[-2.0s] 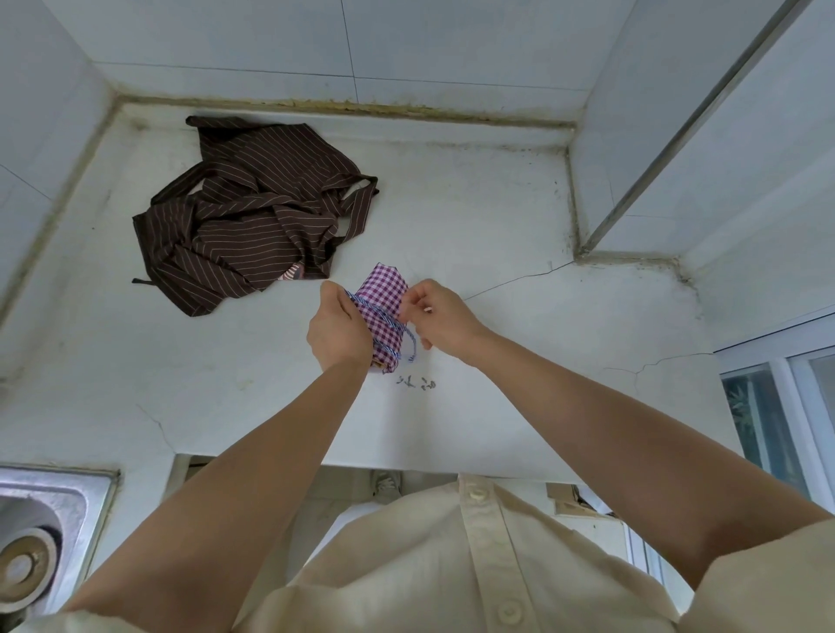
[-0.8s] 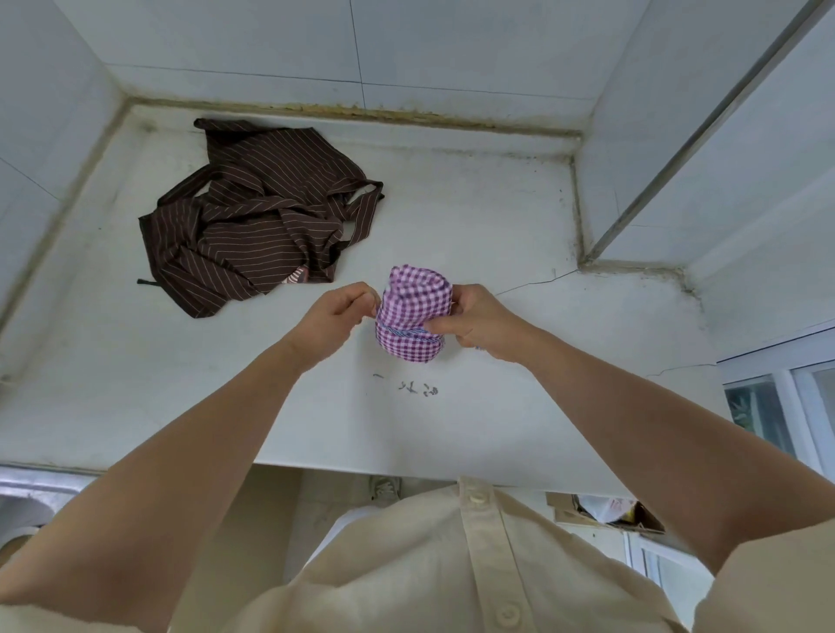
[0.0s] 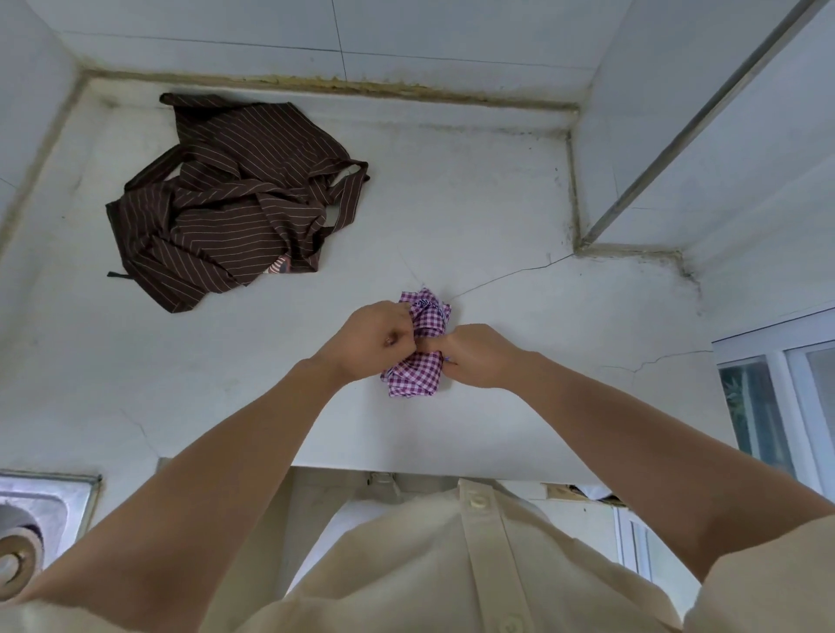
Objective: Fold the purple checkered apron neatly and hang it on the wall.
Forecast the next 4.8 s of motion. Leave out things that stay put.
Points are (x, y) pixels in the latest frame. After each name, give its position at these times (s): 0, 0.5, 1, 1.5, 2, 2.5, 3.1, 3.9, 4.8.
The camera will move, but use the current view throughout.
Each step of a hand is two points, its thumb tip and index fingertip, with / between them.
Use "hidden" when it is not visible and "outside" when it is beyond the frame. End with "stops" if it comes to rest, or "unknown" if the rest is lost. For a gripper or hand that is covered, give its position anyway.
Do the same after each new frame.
purple checkered apron: (419, 343) (422, 346) (428, 357) (431, 351) stops
left hand: (410, 338)/(398, 355) (426, 320)/(430, 336) (435, 338)/(432, 342) (436, 336)/(435, 349) (440, 333)/(429, 342) (443, 341)/(444, 345) (438, 338)/(440, 338) (438, 336)/(429, 342) (443, 342)/(428, 351)
right hand: (430, 354)/(401, 343) (453, 338)/(446, 331) (438, 327)/(426, 324) (450, 329)/(443, 330) (438, 353)/(444, 351) (447, 344)/(450, 329) (453, 338)/(447, 334) (444, 336)/(460, 353) (453, 330)/(451, 347)

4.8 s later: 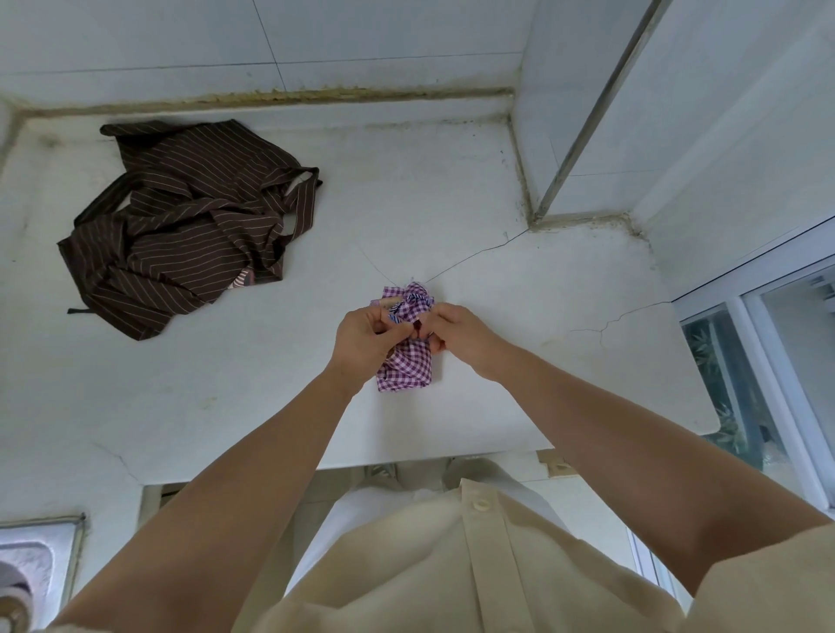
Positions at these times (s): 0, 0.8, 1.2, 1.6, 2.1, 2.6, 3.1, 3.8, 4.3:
purple checkered apron: (406, 339) (405, 341) (404, 339) (404, 339) (405, 343) (400, 339) (402, 337) (380, 324) (454, 328)
left hand: (413, 327)/(400, 340) (411, 327)/(411, 335) (406, 320)/(408, 336) (401, 333)/(401, 329) (394, 343)/(396, 348) (392, 335)/(394, 331) (395, 335)/(391, 337) (390, 330)/(368, 312) (457, 331)/(457, 319)
right hand: (421, 315)/(421, 332) (412, 322)/(406, 311) (411, 331)/(415, 328) (405, 327)/(411, 330) (410, 337)/(417, 341) (404, 328)/(421, 344) (408, 323)/(420, 332) (404, 317)/(399, 310) (464, 321)/(455, 322)

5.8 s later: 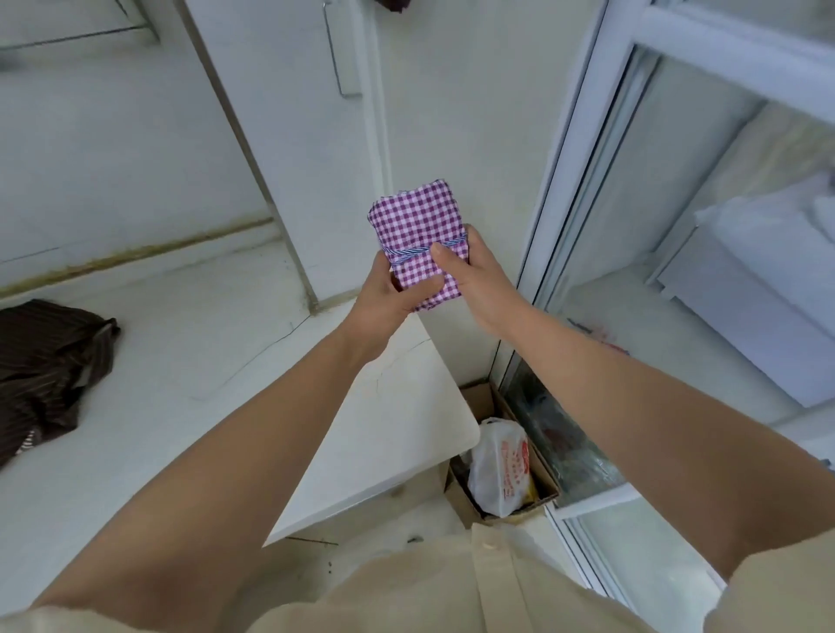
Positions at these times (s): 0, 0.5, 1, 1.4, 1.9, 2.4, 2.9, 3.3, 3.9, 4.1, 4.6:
purple checkered apron: (420, 244) (480, 215) (570, 101) outside hidden hidden hidden hidden hidden hidden hidden
left hand: (442, 274)/(416, 238) (469, 164)/(461, 175) (535, 114)/(504, 110) outside outside unknown
right hand: (432, 245)/(436, 229) (475, 222)/(473, 203) (533, 126)/(525, 99) outside outside unknown

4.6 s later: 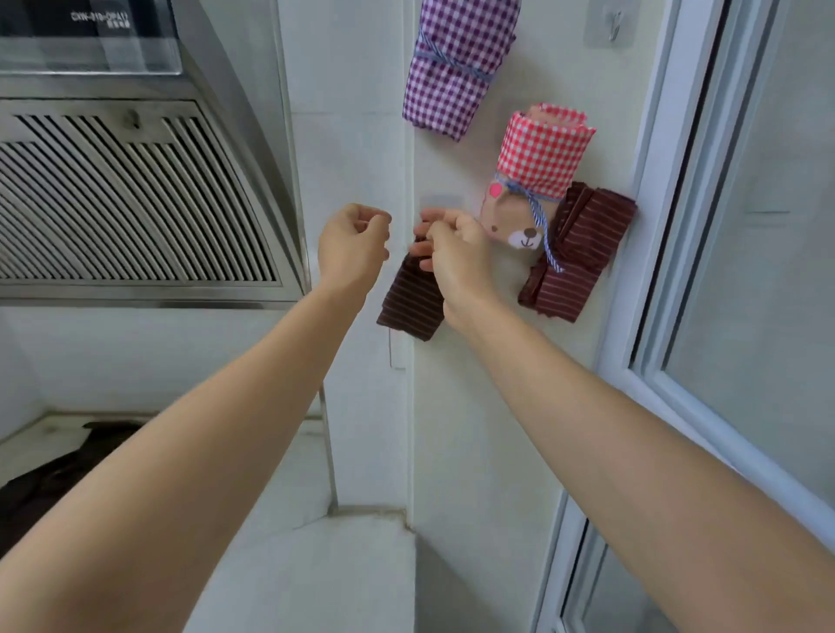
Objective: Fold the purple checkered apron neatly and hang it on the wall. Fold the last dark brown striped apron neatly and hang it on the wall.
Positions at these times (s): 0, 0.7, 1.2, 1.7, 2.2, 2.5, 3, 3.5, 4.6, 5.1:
dark brown striped coffee apron: (46, 486) (46, 486) (46, 486) (46, 486) (34, 489) outside outside outside outside outside
left hand: (377, 223)/(388, 219) outside/(141, 630) outside outside/(10, 579) (26, 568)/(58, 503) outside outside outside outside outside
right hand: (438, 235)/(423, 218) (212, 604)/(208, 597) outside/(177, 629) (82, 517)/(89, 514) (42, 562)/(34, 552) outside outside outside outside outside

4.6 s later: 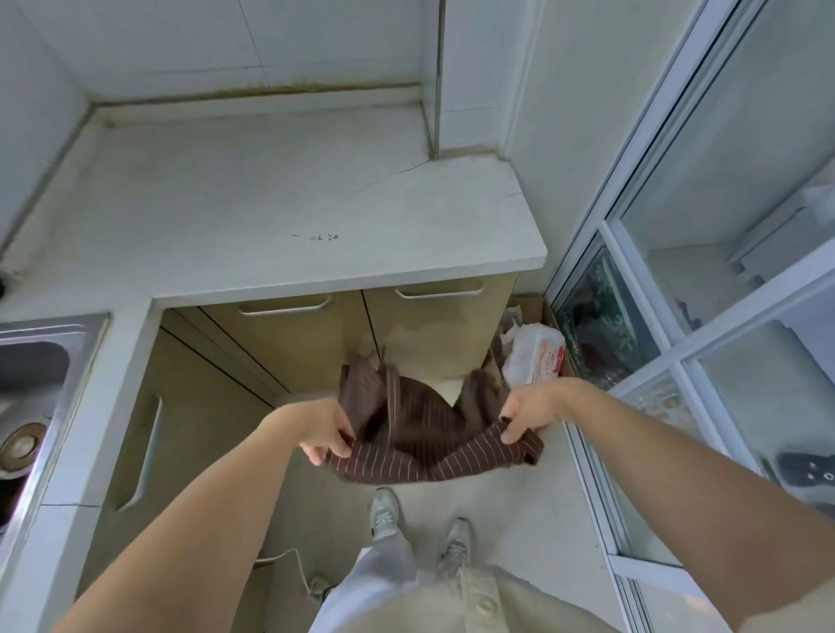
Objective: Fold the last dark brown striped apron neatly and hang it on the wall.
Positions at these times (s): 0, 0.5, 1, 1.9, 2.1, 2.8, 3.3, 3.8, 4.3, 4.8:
dark brown striped coffee apron: (428, 431) (433, 443) (409, 405) (438, 414) (437, 425) (416, 441) (411, 400) (420, 390) (426, 404) (397, 398)
left hand: (341, 458)/(346, 450) (362, 353)/(370, 352) (347, 348)/(353, 345) (326, 335)/(331, 332) (315, 335)/(323, 330) (394, 360)/(399, 328) (397, 355)/(398, 318) (365, 329)/(377, 327) (405, 327)/(408, 331) (406, 321)/(408, 332)
right hand: (504, 441)/(509, 444) (505, 319)/(498, 314) (495, 381)/(490, 360) (492, 309)/(490, 303) (469, 326)/(463, 318) (412, 352)/(412, 347) (414, 345)/(414, 340) (437, 344)/(447, 350) (424, 353)/(435, 343) (408, 372)/(409, 347)

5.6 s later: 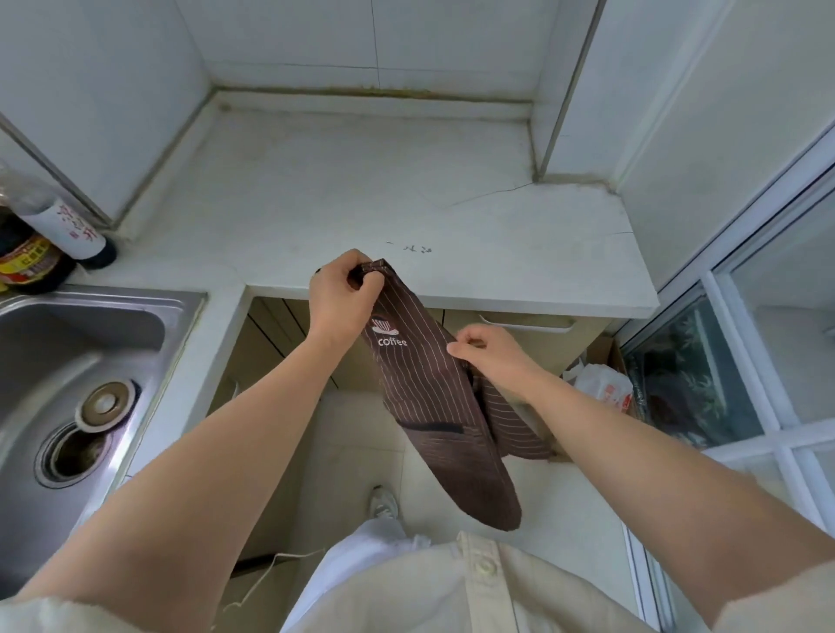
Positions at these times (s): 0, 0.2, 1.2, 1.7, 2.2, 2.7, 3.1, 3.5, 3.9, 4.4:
dark brown striped coffee apron: (437, 398) (410, 376) (344, 349) (342, 350) (333, 341) (337, 337) (343, 336) (361, 347) (379, 364) (415, 374)
left hand: (371, 275)/(377, 281) (367, 261)/(373, 269) (333, 249)/(337, 261) (326, 255)/(332, 267) (338, 263)/(343, 275) (333, 252)/(340, 264) (317, 250)/(322, 257) (363, 312)/(387, 268) (378, 308)/(370, 317) (390, 311)/(394, 306)
right hand: (447, 346)/(452, 358) (431, 340)/(435, 342) (380, 319)/(393, 294) (361, 355)/(366, 361) (370, 340)/(363, 324) (367, 319)/(371, 326) (365, 318)/(378, 332) (350, 316)/(352, 311) (387, 330)/(389, 315) (433, 356)/(431, 350)

